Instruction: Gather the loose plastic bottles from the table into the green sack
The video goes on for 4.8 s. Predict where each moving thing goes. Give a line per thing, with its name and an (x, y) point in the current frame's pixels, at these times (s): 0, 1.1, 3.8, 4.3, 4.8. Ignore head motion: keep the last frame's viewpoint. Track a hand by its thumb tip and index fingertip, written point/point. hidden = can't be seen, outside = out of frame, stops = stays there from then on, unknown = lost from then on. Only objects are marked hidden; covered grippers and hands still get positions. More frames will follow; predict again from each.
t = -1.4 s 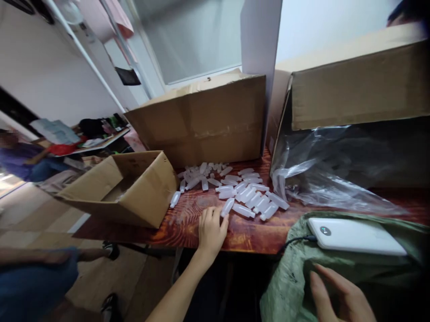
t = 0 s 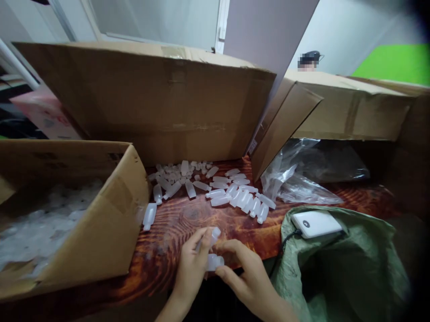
bunch of small translucent plastic bottles: (213, 250) (196, 276) (217, 236) (208, 234) (217, 239)
left hand: (209, 232)/(215, 234) (185, 246)/(193, 248) (203, 216)/(215, 222) (196, 213)/(205, 219) (204, 219)/(210, 218)
right hand: (222, 261)/(219, 252) (229, 273)/(220, 264) (216, 260)/(217, 234) (212, 253)/(209, 226) (215, 266)/(223, 220)

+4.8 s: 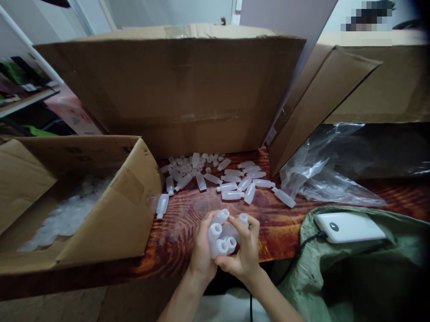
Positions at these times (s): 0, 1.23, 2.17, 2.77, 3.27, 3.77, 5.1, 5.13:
bunch of small translucent plastic bottles: (224, 235) (237, 228) (236, 225) (233, 236) (211, 219) (189, 214) (193, 214) (193, 214)
right hand: (220, 263)/(231, 217) (226, 250)/(240, 237) (226, 243)/(239, 211) (228, 243)/(227, 218) (207, 228)/(201, 206) (212, 163)/(212, 155) (238, 144)/(227, 156) (236, 148)/(226, 160)

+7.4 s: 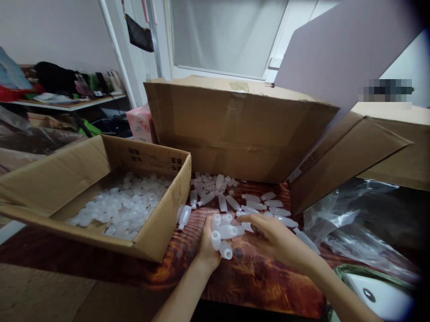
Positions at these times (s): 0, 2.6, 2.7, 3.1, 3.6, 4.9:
bunch of small translucent plastic bottles: (225, 234) (229, 238) (228, 236) (233, 241) (234, 243) (235, 247)
left hand: (216, 213)/(219, 222) (220, 215)/(226, 226) (219, 215)/(226, 226) (223, 217)/(228, 226) (226, 218)/(230, 227) (228, 220)/(231, 229)
right hand: (244, 232)/(239, 227) (234, 224)/(240, 225) (235, 227)/(234, 225) (240, 230)/(243, 228) (243, 230)/(246, 231) (271, 257)/(261, 253)

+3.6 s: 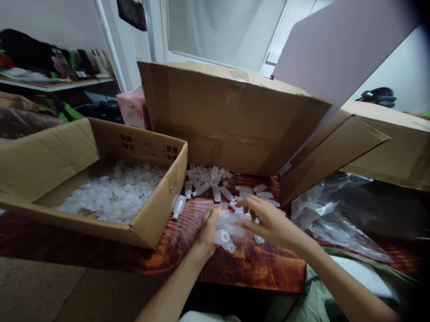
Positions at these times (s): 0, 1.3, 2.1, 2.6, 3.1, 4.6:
bunch of small translucent plastic bottles: (228, 229) (229, 232) (258, 241) (254, 241) (254, 235) (245, 224)
left hand: (221, 206)/(224, 215) (223, 208)/(225, 217) (265, 215)/(263, 225) (261, 218)/(259, 229) (258, 215)/(260, 227) (247, 205)/(257, 220)
right hand: (237, 217)/(240, 218) (261, 242)/(252, 238) (278, 234)/(265, 228) (267, 225)/(261, 224) (259, 215)/(263, 217) (225, 175)/(225, 173)

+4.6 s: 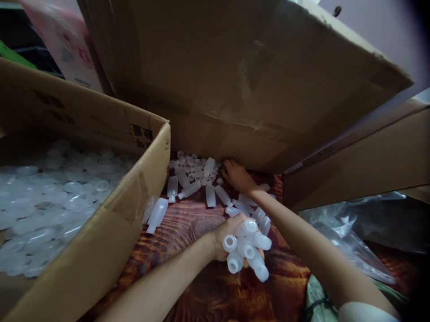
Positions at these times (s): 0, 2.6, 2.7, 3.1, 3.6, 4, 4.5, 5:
bunch of small translucent plastic bottles: (247, 248) hidden (248, 231) (251, 238) (250, 238) (250, 236) (250, 236) (253, 242)

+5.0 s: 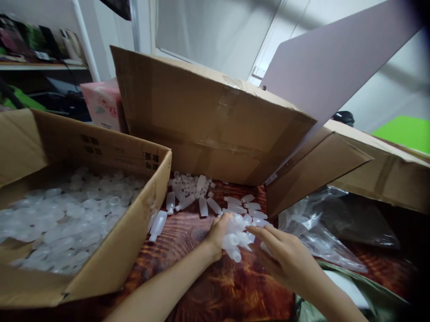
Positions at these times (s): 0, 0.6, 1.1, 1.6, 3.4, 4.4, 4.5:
bunch of small translucent plastic bottles: (237, 235) (237, 236) (239, 243) hidden outside outside outside
right hand: (255, 244)/(245, 234) (247, 244)/(243, 238) (244, 240)/(245, 245) outside outside outside outside

